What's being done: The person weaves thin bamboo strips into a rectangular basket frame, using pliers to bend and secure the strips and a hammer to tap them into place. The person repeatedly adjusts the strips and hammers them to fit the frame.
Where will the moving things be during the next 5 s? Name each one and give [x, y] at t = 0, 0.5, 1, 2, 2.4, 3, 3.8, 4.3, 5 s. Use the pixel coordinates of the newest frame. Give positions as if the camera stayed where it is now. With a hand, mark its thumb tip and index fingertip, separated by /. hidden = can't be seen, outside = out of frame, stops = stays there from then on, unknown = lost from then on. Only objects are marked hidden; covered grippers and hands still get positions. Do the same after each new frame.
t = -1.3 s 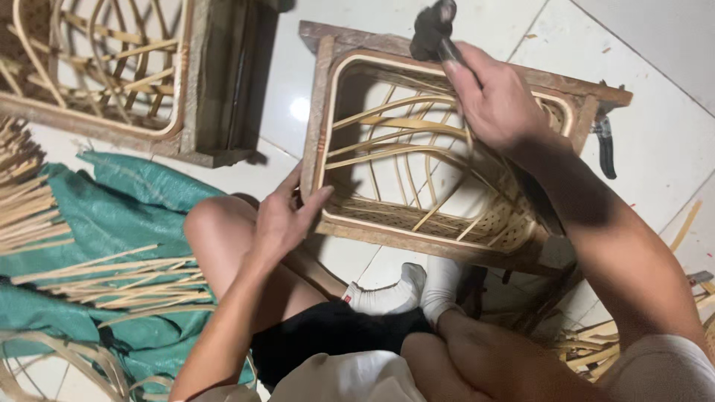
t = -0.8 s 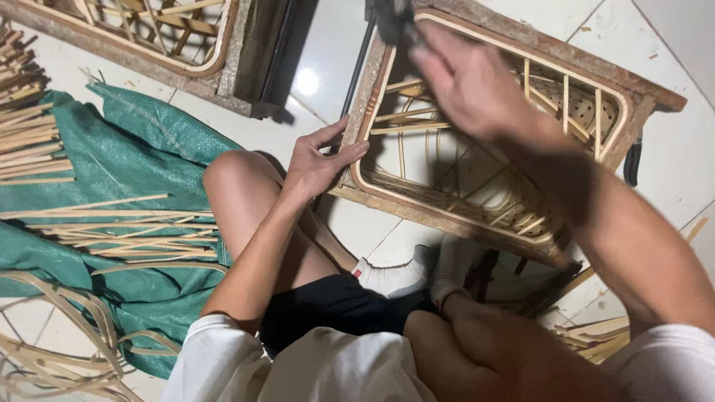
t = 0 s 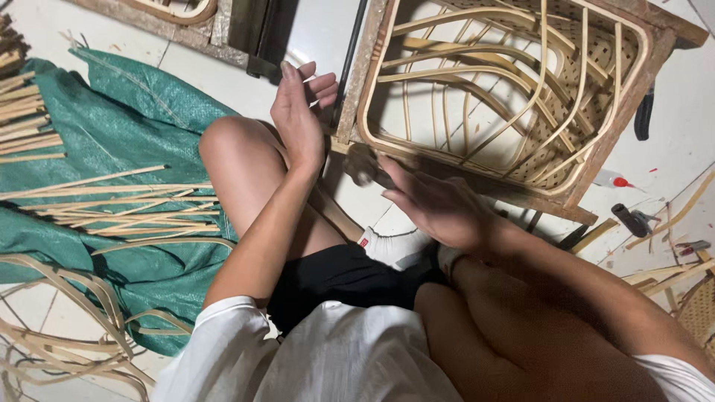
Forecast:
hammer: [385, 179] [440, 199] [507, 267] hidden hidden hidden hidden hidden [506, 305]
red-handled pliers: hidden hidden [502, 245] [502, 245] [478, 206] [437, 138] [448, 152] [463, 213] [475, 263]
left hand: [287, 72]/[314, 69] [384, 176]/[386, 139] [380, 169]/[379, 157] [350, 160]/[353, 169] [364, 138]/[368, 158] [350, 137]/[362, 172] [372, 162]/[361, 163] [367, 181]/[369, 155] [357, 195]/[358, 162]
right hand: [397, 203]/[389, 160] [448, 225]/[447, 194] [506, 298]/[520, 282] [484, 315]/[486, 288] [519, 279]/[528, 253] [459, 169]/[457, 148] [484, 187]/[486, 172] [465, 278]/[470, 281] [563, 265]/[561, 270]

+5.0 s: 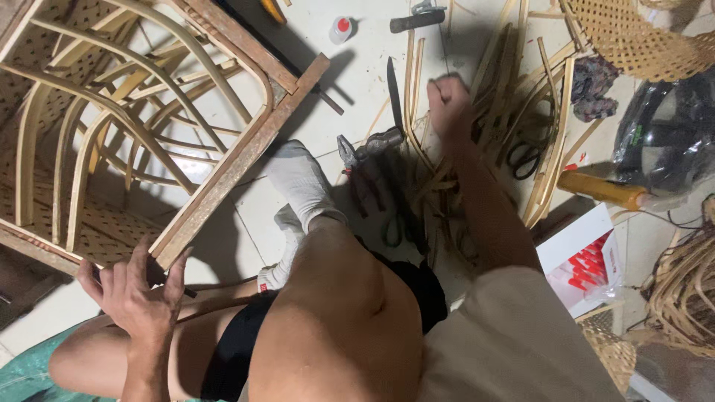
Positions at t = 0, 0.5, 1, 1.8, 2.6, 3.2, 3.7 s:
curved bamboo strip: hidden hidden hidden [174, 162] [378, 145] [409, 156] [409, 156]
left hand: [182, 258]/[146, 242] [180, 261]/[143, 248] [186, 251]/[150, 237] [196, 235]/[169, 225] [186, 263]/[145, 242] [181, 264]/[142, 253] [180, 267]/[144, 257]
right hand: [425, 85]/[431, 91] [430, 113]/[439, 121] [507, 49]/[501, 59] [4, 102]/[31, 120] [351, 107]/[348, 78] [476, 86]/[496, 85] unknown

